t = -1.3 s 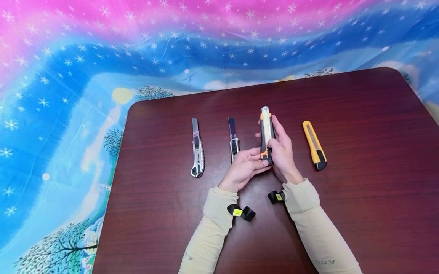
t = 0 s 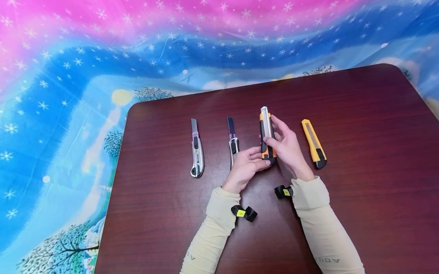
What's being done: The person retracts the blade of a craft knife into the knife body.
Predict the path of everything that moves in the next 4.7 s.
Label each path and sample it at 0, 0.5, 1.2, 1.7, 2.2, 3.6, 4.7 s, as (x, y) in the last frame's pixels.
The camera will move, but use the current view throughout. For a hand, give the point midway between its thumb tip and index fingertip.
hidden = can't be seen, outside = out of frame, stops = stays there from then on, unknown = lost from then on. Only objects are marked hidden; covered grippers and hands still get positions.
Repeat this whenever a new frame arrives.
orange and black craft knife: (267, 135) (269, 137) (271, 140) (276, 144) (278, 148) (272, 130) (272, 130)
silver craft knife with black grip: (233, 147) (233, 147) (233, 147) (233, 147) (233, 147) (234, 150) (243, 134)
left hand: (272, 156) (274, 159) (275, 160) (240, 146) (240, 155) (235, 156) (246, 149)
right hand: (270, 126) (271, 129) (274, 131) (279, 136) (280, 149) (246, 140) (255, 132)

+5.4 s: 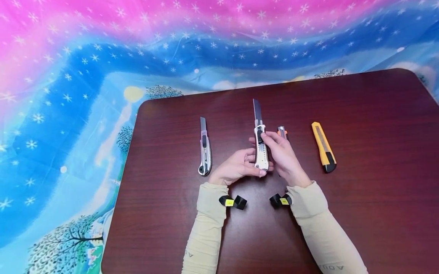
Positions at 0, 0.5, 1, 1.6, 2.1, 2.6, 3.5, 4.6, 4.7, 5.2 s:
left hand: (270, 164) (275, 177) (276, 180) (277, 177) (275, 177) (274, 178) (274, 177) (271, 175) stops

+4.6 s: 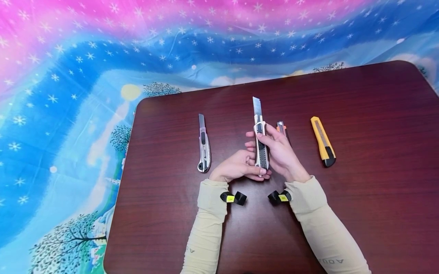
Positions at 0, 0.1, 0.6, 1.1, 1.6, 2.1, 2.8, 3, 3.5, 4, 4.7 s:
left hand: (271, 171) (270, 171) (269, 170) (269, 169) (268, 168) (267, 167) (266, 167) (266, 166) (265, 165) (265, 164) (264, 161)

